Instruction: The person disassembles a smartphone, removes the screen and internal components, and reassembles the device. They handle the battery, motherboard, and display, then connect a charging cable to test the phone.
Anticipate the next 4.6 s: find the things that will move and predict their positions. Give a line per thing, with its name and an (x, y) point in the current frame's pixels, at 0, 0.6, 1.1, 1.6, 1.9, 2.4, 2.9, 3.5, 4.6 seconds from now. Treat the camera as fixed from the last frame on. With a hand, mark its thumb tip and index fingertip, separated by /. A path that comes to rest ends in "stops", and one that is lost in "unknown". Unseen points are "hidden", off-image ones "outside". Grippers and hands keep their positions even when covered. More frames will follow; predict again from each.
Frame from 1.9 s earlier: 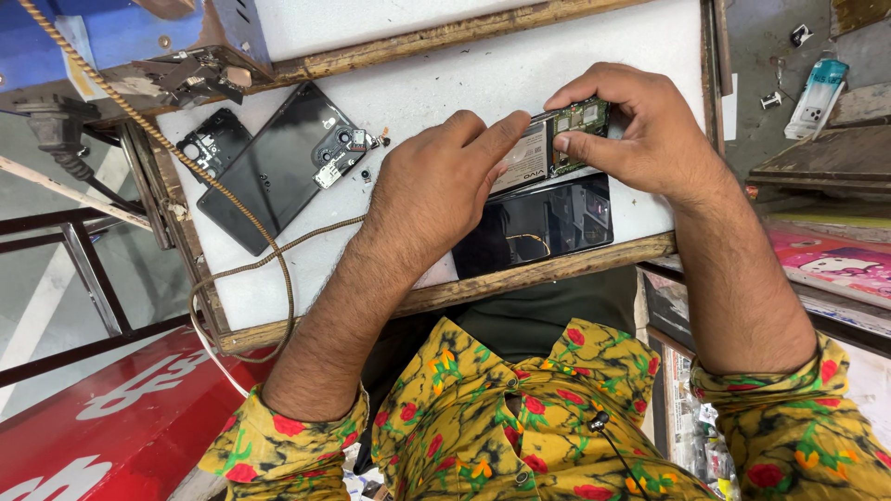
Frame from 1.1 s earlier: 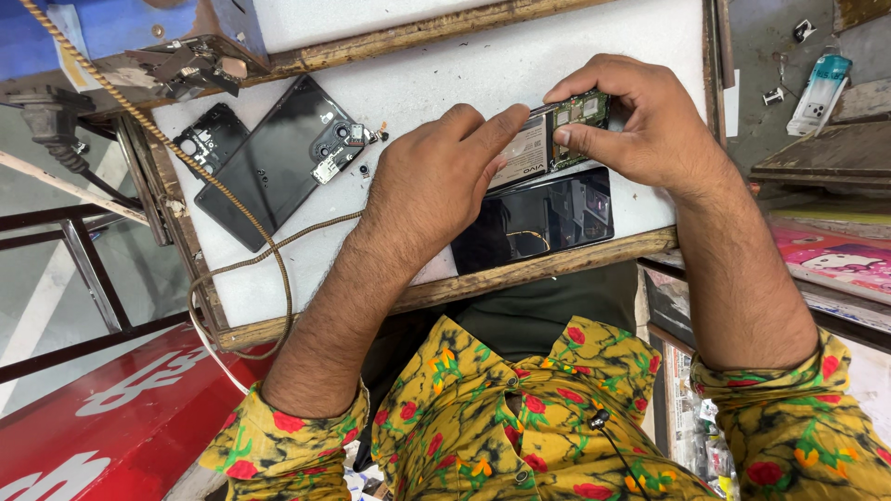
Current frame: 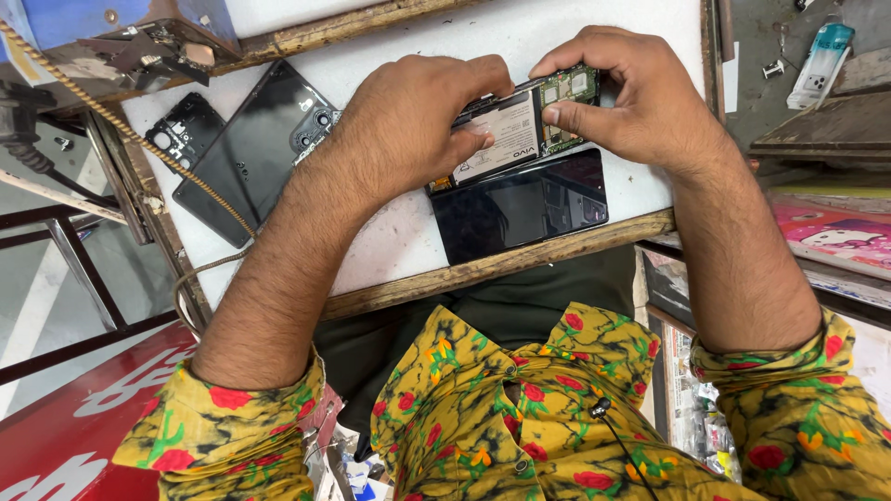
opened smartphone body with battery and motherboard: (510, 131) (515, 125) (511, 127) (505, 123) (509, 119) (506, 119) (496, 125) (501, 124) (508, 107)
left hand: (484, 141)/(497, 92) (487, 139)/(502, 87) (483, 138)/(497, 90) (482, 136)/(496, 87) (487, 134)/(500, 78) (485, 138)/(497, 79) (402, 190)/(386, 158) (377, 186)/(364, 175) (542, 143)/(551, 140)
right hand: (547, 121)/(543, 78) (549, 118)/(546, 74) (550, 119)/(543, 78) (546, 114)/(538, 76) (543, 113)/(535, 71) (544, 113)/(535, 75) (540, 116)/(532, 75) (546, 115)/(537, 69) (585, 57)/(551, 43)

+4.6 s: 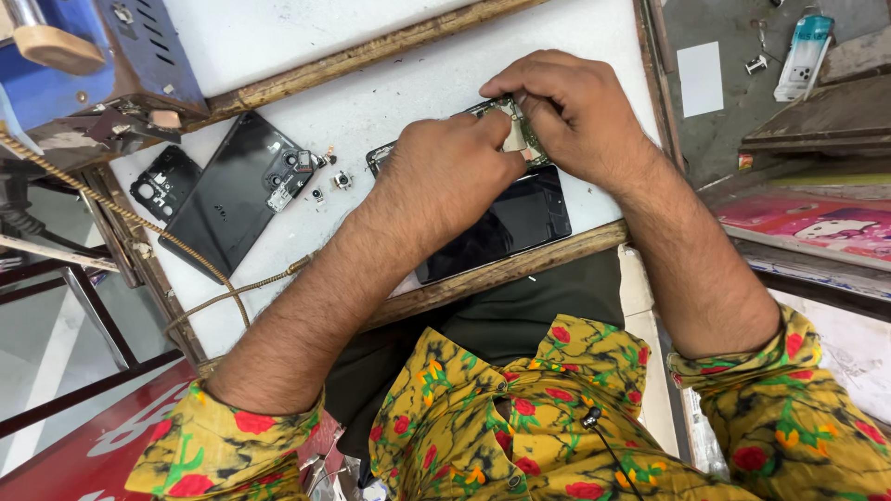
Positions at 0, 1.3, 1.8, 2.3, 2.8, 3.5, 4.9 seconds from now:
opened smartphone body with battery and motherboard: (457, 142) (450, 147) (449, 145) (474, 157) stops
left hand: (494, 171)/(503, 167) (477, 202)/(490, 168) (479, 197)/(496, 168) (463, 156)/(460, 123) (455, 149)/(455, 125) stops
right hand: (521, 90)/(487, 82) (532, 99)/(486, 96) (499, 120)/(485, 96) (507, 132)/(488, 92) (502, 132)/(496, 93) stops

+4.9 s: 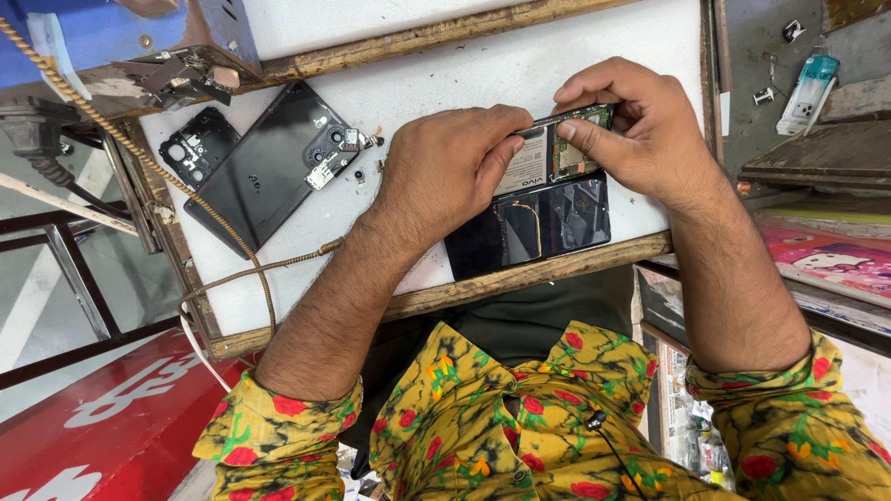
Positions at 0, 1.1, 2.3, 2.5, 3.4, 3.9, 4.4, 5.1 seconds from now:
opened smartphone body with battery and motherboard: (526, 157) (501, 158) stops
left hand: (522, 144)/(526, 121) (434, 257)/(415, 228) (447, 255)/(424, 212) (448, 251)/(425, 217) (423, 233)/(424, 227) (435, 271)/(450, 247) (454, 284)/(456, 273) (451, 289)/(471, 285)
right hand: (563, 133)/(565, 97) (611, 79)/(589, 74) (604, 211)/(613, 168) (604, 208)/(613, 164) (611, 200)/(605, 167) (600, 207)/(593, 182) (607, 200)/(600, 180) (608, 201)/(600, 179)

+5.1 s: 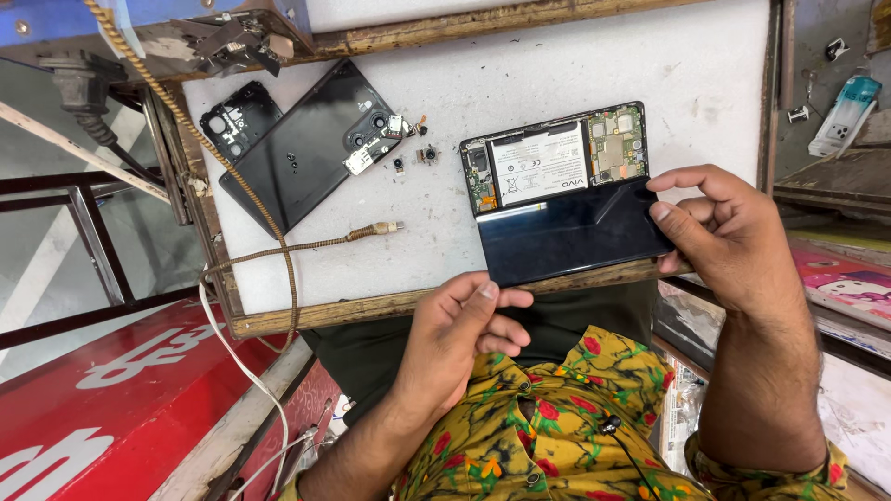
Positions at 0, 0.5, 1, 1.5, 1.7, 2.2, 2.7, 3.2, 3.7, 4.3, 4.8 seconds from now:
left hand: (488, 288)/(506, 286) (489, 290)/(498, 297) (493, 268)/(469, 212) (481, 251)/(448, 182) (485, 251)/(459, 184) (485, 241)/(463, 185) (480, 227)/(457, 168) (477, 218)/(451, 161) (462, 247)/(485, 213) (467, 234)/(471, 213) (466, 252)/(473, 214)
right hand: (658, 213)/(651, 189) (655, 215)/(653, 189) (653, 215)/(649, 189) (650, 216)/(646, 190) (651, 214)/(649, 188) (651, 215)/(647, 191) (649, 215)/(646, 191) (648, 212)/(648, 186) (645, 212)/(646, 183) (676, 209)/(646, 198) (667, 208)/(646, 188)

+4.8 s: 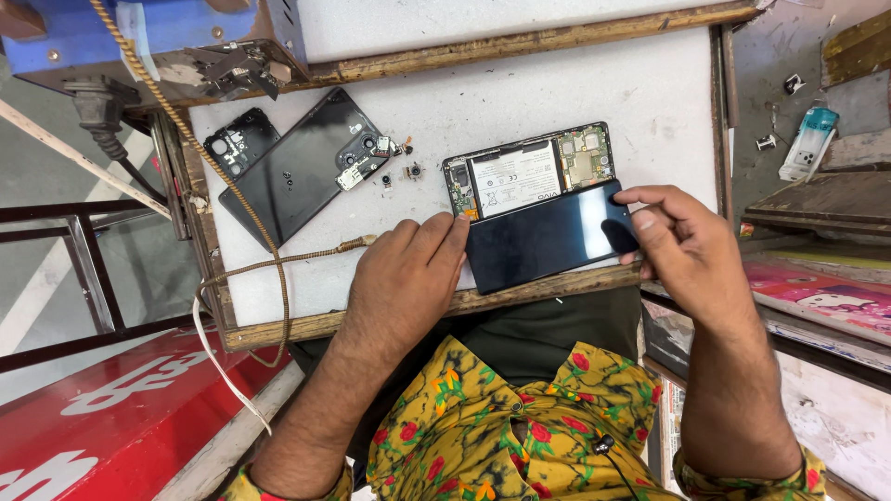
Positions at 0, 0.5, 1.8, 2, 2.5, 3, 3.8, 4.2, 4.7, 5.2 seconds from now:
opened smartphone body with battery and motherboard: (529, 173) (529, 173) (526, 147) (537, 164) (537, 187) (528, 190) (542, 187) (537, 178) stops
black phone display panel: (551, 237) (543, 242) (571, 191) (591, 191) (602, 185) (593, 187) (612, 189) (609, 188) (606, 189) (607, 171)
left hand: (454, 258)/(460, 221) (464, 266)/(466, 219) (506, 258)/(489, 179) (530, 271)/(502, 198) (549, 287)/(529, 234) (523, 285)/(508, 241) (539, 197)/(535, 151) (545, 270)/(560, 233) (555, 307)/(561, 258) (560, 306)/(558, 250)
right hand: (636, 212)/(618, 196) (623, 224)/(631, 179) (614, 162)/(626, 116) (613, 135)/(618, 91) (583, 128)/(577, 101) (585, 139)/(571, 113) (610, 124)/(604, 98) (604, 125)/(598, 104) (618, 122)/(597, 105) (605, 192)/(583, 161)

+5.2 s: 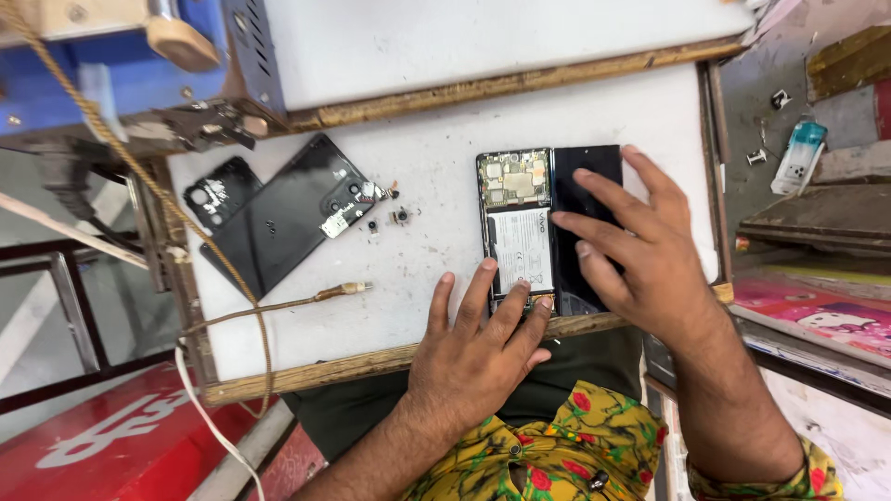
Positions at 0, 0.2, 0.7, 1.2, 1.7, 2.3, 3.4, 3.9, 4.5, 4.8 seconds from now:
left hand: (545, 362)/(542, 306) (545, 363)/(543, 306) (547, 357)/(541, 311) (539, 348)/(542, 313) (545, 343)/(546, 308) (545, 343)/(543, 317) (539, 352)/(526, 326) (538, 357)/(530, 318) (539, 357)/(531, 310) (536, 348)/(530, 310)
right hand: (587, 250)/(564, 221) (605, 238)/(580, 212) (618, 219)/(613, 196) (623, 213)/(621, 188) (689, 160)/(688, 134) (666, 142)/(662, 132) (662, 143)/(659, 133) (661, 141)/(657, 139) (659, 143)/(657, 142) (646, 153)/(641, 147)

